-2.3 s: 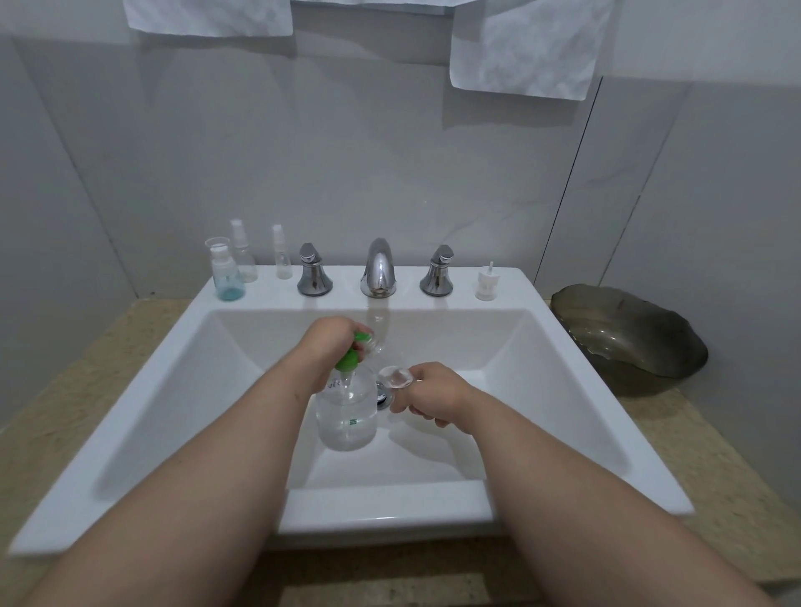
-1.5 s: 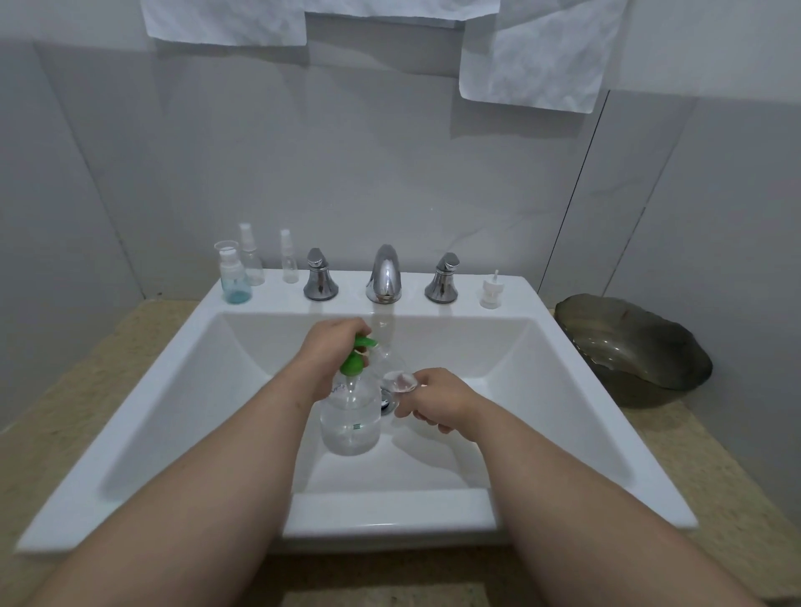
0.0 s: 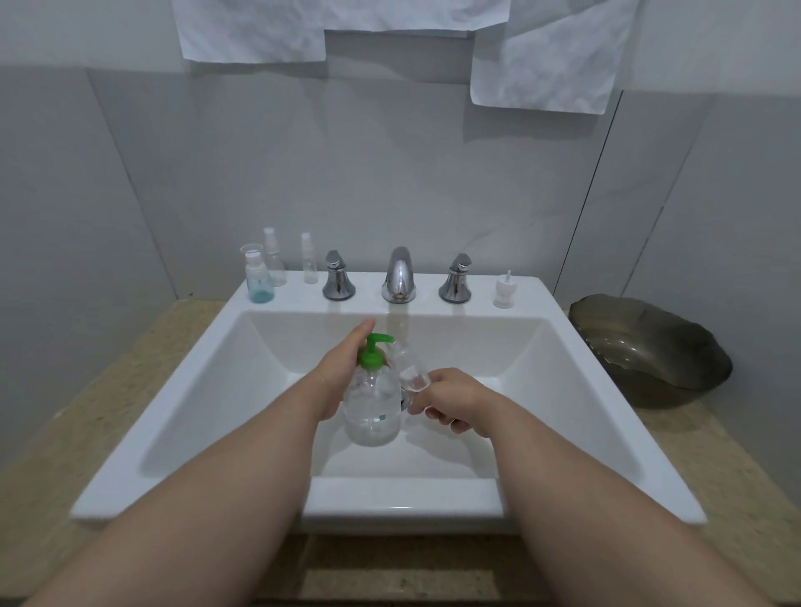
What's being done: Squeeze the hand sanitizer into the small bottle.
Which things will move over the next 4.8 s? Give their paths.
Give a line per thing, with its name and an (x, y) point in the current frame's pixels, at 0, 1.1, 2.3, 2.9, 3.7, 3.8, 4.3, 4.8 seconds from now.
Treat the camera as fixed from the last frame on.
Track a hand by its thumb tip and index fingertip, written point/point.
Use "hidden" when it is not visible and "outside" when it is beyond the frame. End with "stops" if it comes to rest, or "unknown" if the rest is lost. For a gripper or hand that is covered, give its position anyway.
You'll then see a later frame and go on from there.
left hand: (377, 319)/(393, 354) (387, 334)/(392, 358) (368, 319)/(386, 361) (372, 325)/(386, 361) (365, 314)/(381, 344) (366, 318)/(381, 347) (357, 318)/(380, 360) (365, 323)/(380, 363)
right hand: (414, 410)/(419, 405) (426, 410)/(427, 407) (424, 383)/(421, 367) (423, 384)/(422, 371) (417, 394)/(421, 378) stops

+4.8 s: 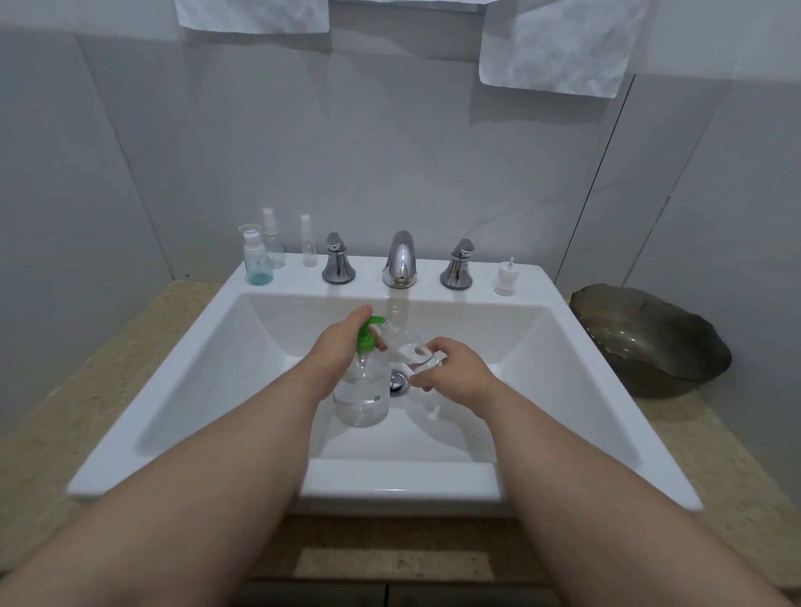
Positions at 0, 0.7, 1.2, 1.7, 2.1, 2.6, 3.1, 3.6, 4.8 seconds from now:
left hand: (365, 307)/(380, 349) (364, 309)/(381, 346) (365, 310)/(382, 344) (369, 312)/(384, 347) (366, 307)/(381, 337) (367, 312)/(380, 344) (367, 316)/(378, 343) (365, 305)/(383, 331) (369, 312)/(379, 343)

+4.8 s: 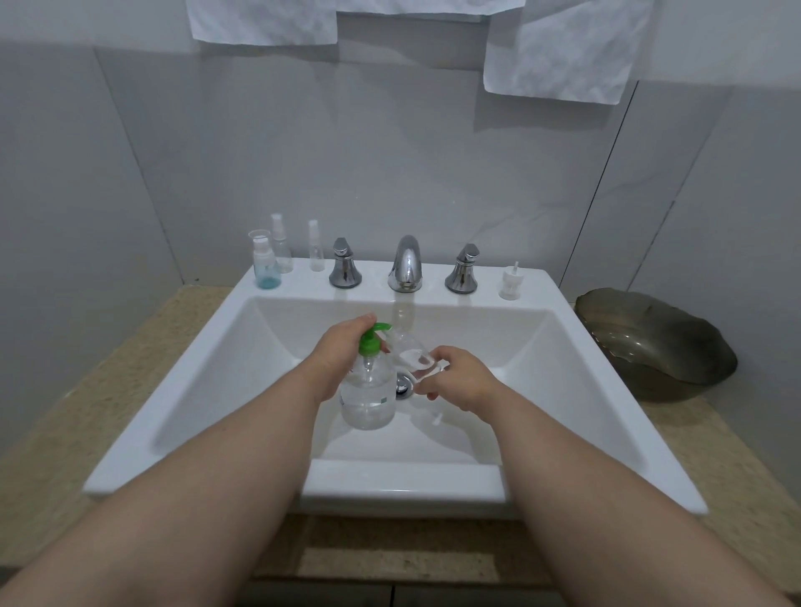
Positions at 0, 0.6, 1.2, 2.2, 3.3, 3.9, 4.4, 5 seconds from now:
clear hand sanitizer bottle with green pump: (368, 386) (369, 385) (368, 385) (369, 385) (364, 384) (352, 390) (341, 396) (351, 397)
small clear uncapped bottle: (414, 354) (415, 353) (415, 354) (415, 353) (437, 354) (433, 374) (432, 377) (424, 375)
left hand: (375, 315)/(386, 346) (371, 308)/(390, 332) (374, 313)/(387, 337) (372, 310)/(389, 337) (388, 356)/(382, 351) (377, 363)/(371, 357) (377, 368)/(374, 369) (390, 309)/(383, 373)
right hand: (419, 386)/(424, 370) (420, 385)/(424, 370) (419, 385)/(423, 370) (418, 385)/(423, 370) (421, 384)/(424, 368) (440, 401)/(427, 389) (444, 405)/(431, 398) (436, 405)/(420, 387)

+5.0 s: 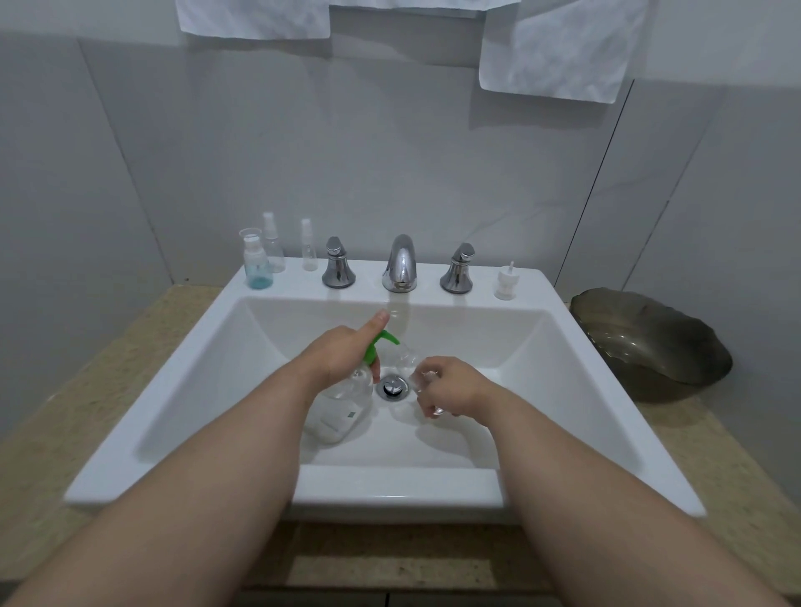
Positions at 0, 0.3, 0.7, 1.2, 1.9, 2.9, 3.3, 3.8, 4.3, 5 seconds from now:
left hand: (384, 309)/(377, 375) (387, 316)/(377, 375) (385, 321)/(377, 375) (388, 325)/(381, 375) (384, 329)/(381, 377) (384, 320)/(378, 375) (382, 323)/(377, 374) (379, 330)/(379, 376) (389, 315)/(378, 373) (379, 328)/(378, 376)

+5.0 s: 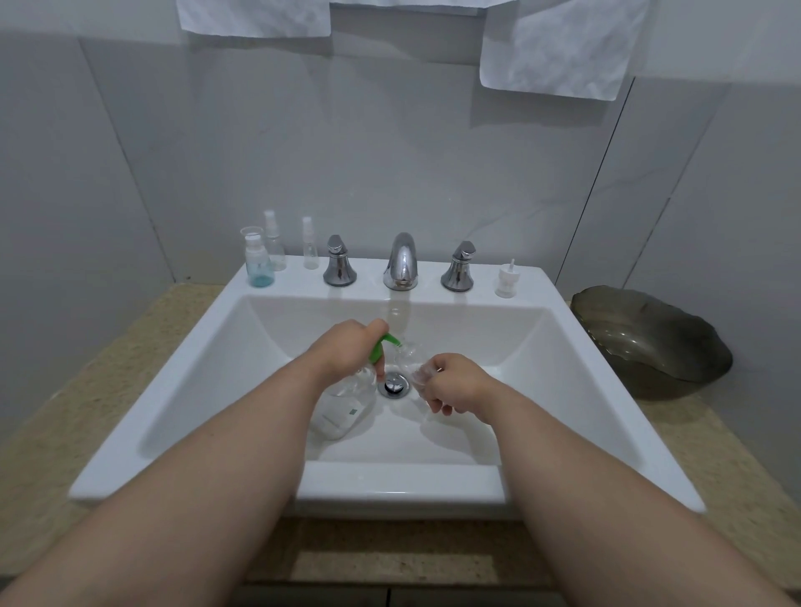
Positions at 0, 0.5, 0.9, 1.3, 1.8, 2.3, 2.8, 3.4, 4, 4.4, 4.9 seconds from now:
left hand: (380, 326)/(380, 374) (392, 314)/(380, 370) (387, 320)/(382, 372) (383, 326)/(382, 373) (391, 315)/(380, 371) (388, 318)/(381, 371) (386, 324)/(382, 372) (382, 325)/(381, 373) (392, 313)/(381, 371) (389, 323)/(383, 373) (394, 318)/(384, 373)

